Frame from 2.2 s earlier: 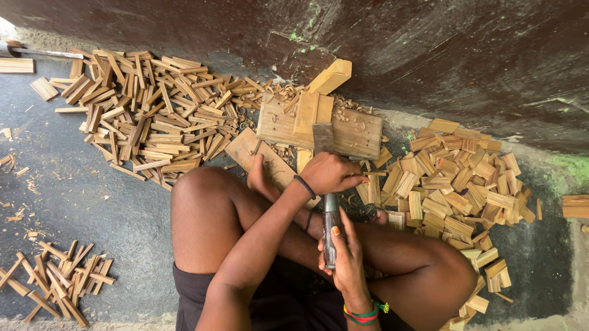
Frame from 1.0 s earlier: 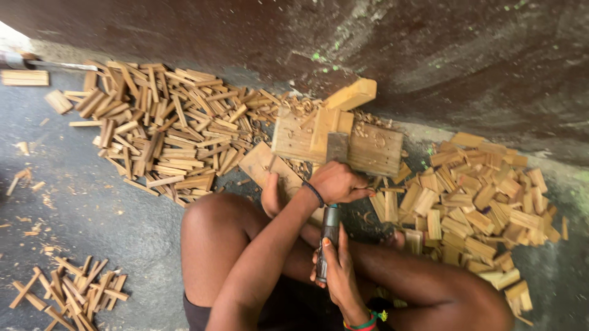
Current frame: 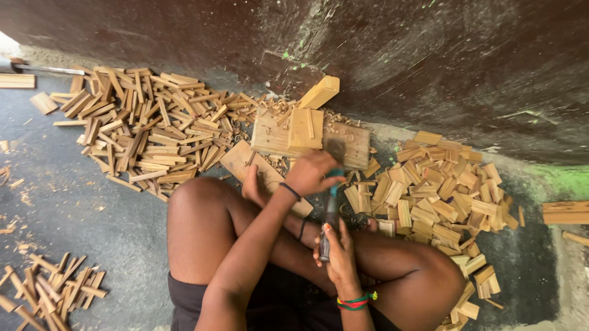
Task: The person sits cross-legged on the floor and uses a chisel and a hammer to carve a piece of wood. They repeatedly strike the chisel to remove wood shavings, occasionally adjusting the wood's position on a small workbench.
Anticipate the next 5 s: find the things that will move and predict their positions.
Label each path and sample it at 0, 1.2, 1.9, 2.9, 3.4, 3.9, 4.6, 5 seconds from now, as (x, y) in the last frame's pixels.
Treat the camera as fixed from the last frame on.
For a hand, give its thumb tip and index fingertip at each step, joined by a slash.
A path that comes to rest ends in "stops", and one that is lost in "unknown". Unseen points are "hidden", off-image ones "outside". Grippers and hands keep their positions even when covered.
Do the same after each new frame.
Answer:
wide chisel with teal blade: (333, 195) (343, 201) (348, 206) (325, 202) (321, 201) (318, 182) (324, 175) (356, 191)
left hand: (344, 181)/(337, 168) (317, 142)/(302, 118) (338, 152)/(325, 125) (356, 184)/(343, 183) (354, 183)/(337, 184) (350, 166)/(335, 166) (350, 157)/(339, 154) (315, 146)/(310, 127)
right hand: (327, 226)/(326, 219) (332, 231)/(352, 212) (355, 236)/(358, 219) (337, 232)/(337, 214) (330, 230)/(332, 213) (321, 211)/(327, 196) (335, 198)/(332, 182) (355, 216)/(360, 199)

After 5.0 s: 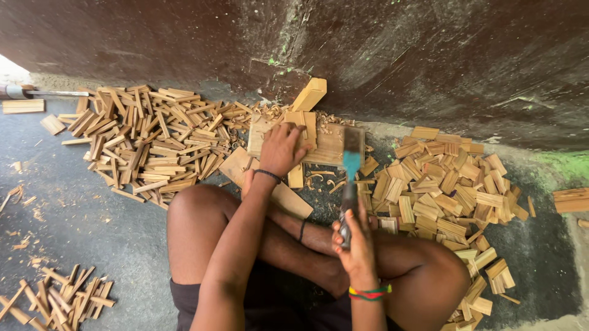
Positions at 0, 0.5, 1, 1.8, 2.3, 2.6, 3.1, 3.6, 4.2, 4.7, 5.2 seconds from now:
wide chisel with teal blade: (350, 186) (331, 196) (331, 195) (323, 197) (320, 196) (318, 195) (314, 192) (313, 181) (316, 162) (348, 195) (341, 192)
left hand: (307, 145)/(300, 127) (311, 139)/(308, 128) (308, 140)/(308, 125) (351, 186)/(344, 175) (344, 179)/(329, 180) (342, 178)/(326, 177) (338, 176)/(322, 174) (337, 167)/(321, 163) (343, 146)/(335, 144) (307, 141)/(299, 125) (298, 129)/(287, 124)
right hand: (350, 210)/(355, 194) (328, 225)/(341, 206) (328, 224)/(341, 205) (335, 228)/(336, 210) (332, 224)/(332, 209) (328, 224)/(329, 209) (320, 220)/(324, 206) (318, 207)/(323, 193) (326, 187)/(326, 172) (353, 219)/(355, 204) (344, 217)/(349, 203)

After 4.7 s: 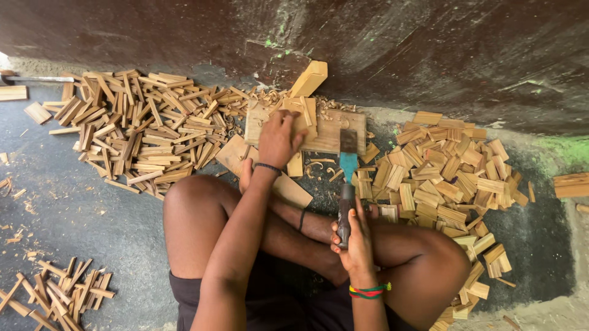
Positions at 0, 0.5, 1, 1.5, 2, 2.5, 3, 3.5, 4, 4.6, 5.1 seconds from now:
wide chisel with teal blade: (348, 186) (341, 183) (338, 181) (337, 179) (339, 179) (341, 182) (324, 187) (322, 188) stops
left hand: (305, 131)/(296, 114) (296, 118)/(283, 112) (315, 133)/(307, 111) (314, 131)/(311, 116) (311, 130)/(313, 110) (317, 131)/(302, 96) (353, 168)/(343, 166) (350, 168)/(338, 167) (343, 161)/(334, 161) (347, 165)/(336, 165) (344, 161)/(327, 167)
right hand: (354, 210)/(355, 194) (345, 208)/(349, 193) (340, 207)/(347, 192) (337, 204)/(345, 190) (338, 206)/(347, 192) (344, 208)/(350, 192) (334, 218)/(336, 199) (334, 218)/(335, 200) (327, 216)/(332, 197) (332, 218)/(334, 198) (331, 219)/(333, 201)

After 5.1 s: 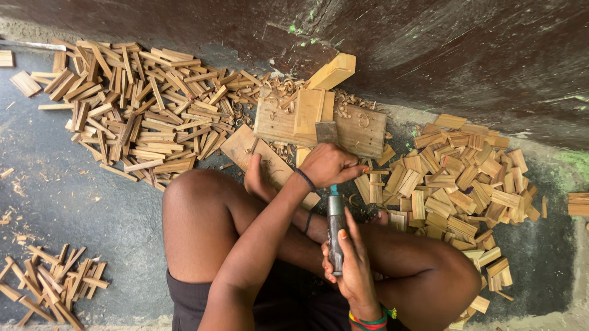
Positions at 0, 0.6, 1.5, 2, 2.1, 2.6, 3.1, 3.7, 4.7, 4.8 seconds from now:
wide chisel with teal blade: (333, 195) (328, 195) (330, 170) (343, 175) (356, 184) (343, 203) (339, 199) (330, 195) (331, 167) (331, 168)
left hand: (363, 171)/(343, 174) (360, 176)/(339, 173) (359, 151)/(348, 150) (385, 168)/(369, 162) (397, 177)/(383, 171) (379, 188)/(368, 185) (373, 181)/(357, 183) (364, 180)/(353, 180) (365, 157)/(347, 159) (364, 153)/(349, 154)
right hand: (344, 233)/(346, 210) (332, 229)/(336, 210) (328, 199)/(336, 181) (356, 205)/(339, 207) (365, 218)/(354, 208) (353, 236)/(351, 212) (349, 233)/(348, 208) (337, 228)/(337, 208) (333, 200)/(336, 181) (331, 197)/(334, 180)

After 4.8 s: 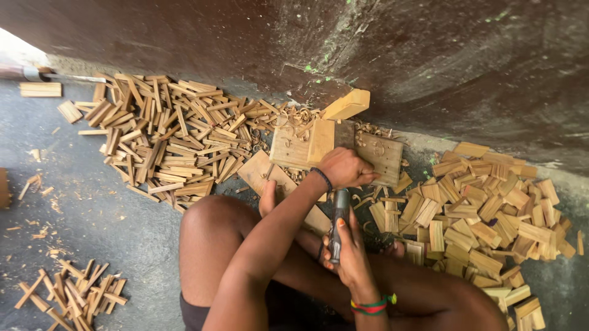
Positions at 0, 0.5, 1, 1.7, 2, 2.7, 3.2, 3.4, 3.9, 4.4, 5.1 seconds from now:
wide chisel with teal blade: (341, 189) (358, 199) (369, 220) (368, 221) (363, 220) (345, 219) (337, 215) (336, 214) (335, 207) (335, 196) (346, 211)
left hand: (375, 175)/(360, 176) (359, 181)/(347, 177) (341, 159)/(338, 142) (341, 155)/(341, 138) (330, 150)/(326, 124) (381, 210)/(372, 192) (369, 199)/(353, 197) (369, 199)/(351, 195) (366, 194)/(349, 191) (365, 177)/(351, 176) (383, 197)/(372, 191)
right hand: (341, 219)/(345, 202) (364, 231)/(356, 218) (363, 250)/(369, 232) (367, 251)/(367, 234) (364, 253)/(365, 236) (352, 255)/(349, 234) (339, 251)/(341, 231) (336, 247)/(337, 229) (333, 242)/(334, 225) (331, 227)/(330, 218) (351, 245)/(344, 237)

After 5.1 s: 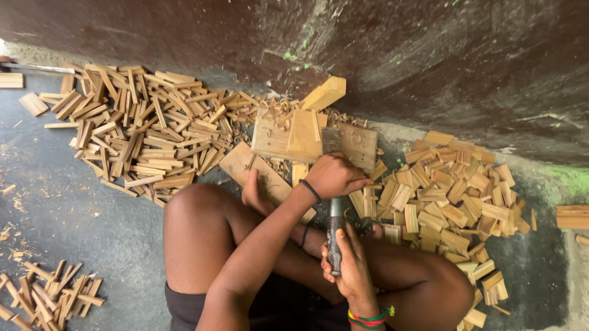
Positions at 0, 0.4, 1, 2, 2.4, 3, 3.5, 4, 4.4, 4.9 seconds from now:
wide chisel with teal blade: (335, 200) (326, 197) (324, 190) (417, 211) (403, 227) (358, 219) (351, 212) stops
thin wooden strip: (316, 126) (316, 126) (316, 126) (318, 135) (303, 135) (101, 261) outside stops
left hand: (369, 185)/(359, 180) (354, 178)/(342, 176) (351, 172)/(336, 170) (320, 159)/(311, 140) (313, 139)/(304, 134) (103, 269)/(80, 279) (295, 165)/(283, 135) (316, 154)/(317, 133) (310, 152)/(312, 132) (305, 156)/(299, 127)
right hand: (340, 231)/(333, 225) (330, 228)/(324, 220) (323, 219)/(317, 218) (407, 236)/(391, 238) (396, 254)/(386, 247) (350, 245)/(348, 247) (341, 240)/(340, 240) (336, 237)/(335, 235) (334, 236)/(335, 235) (346, 241)/(341, 239)

